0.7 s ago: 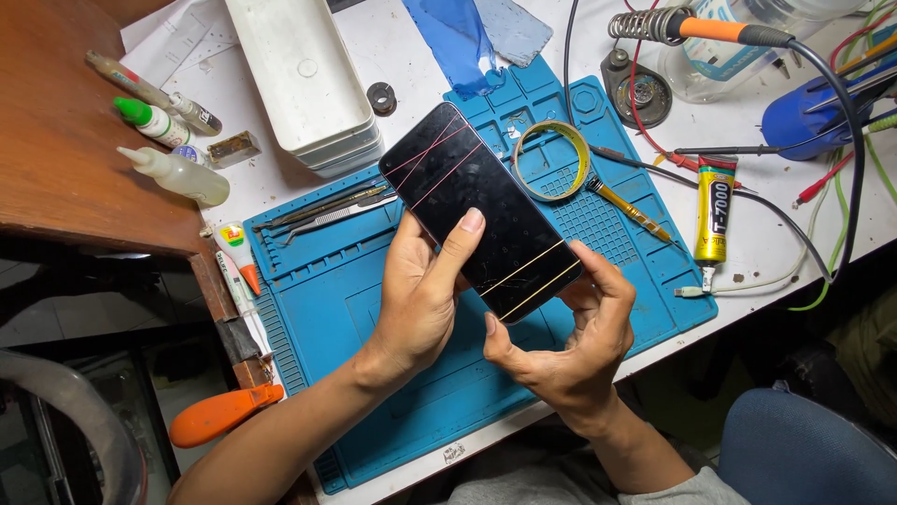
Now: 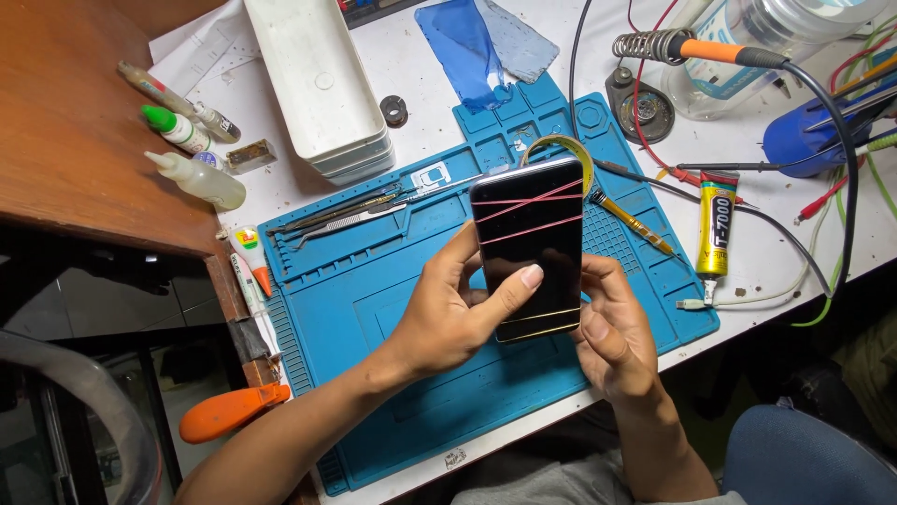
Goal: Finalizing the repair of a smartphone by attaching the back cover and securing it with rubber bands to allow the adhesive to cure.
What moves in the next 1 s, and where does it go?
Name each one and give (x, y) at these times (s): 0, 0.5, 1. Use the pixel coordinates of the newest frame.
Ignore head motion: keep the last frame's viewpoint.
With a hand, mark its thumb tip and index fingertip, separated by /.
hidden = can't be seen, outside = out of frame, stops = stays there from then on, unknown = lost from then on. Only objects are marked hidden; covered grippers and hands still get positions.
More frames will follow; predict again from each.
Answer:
black smartphone wrapped with rubber bands: (530, 250) (539, 261) (569, 253)
left hand: (539, 269)/(528, 241) (548, 298)/(541, 244) (541, 307)/(539, 239)
right hand: (590, 319)/(567, 259) (588, 277)/(556, 243) (611, 288)/(583, 233)

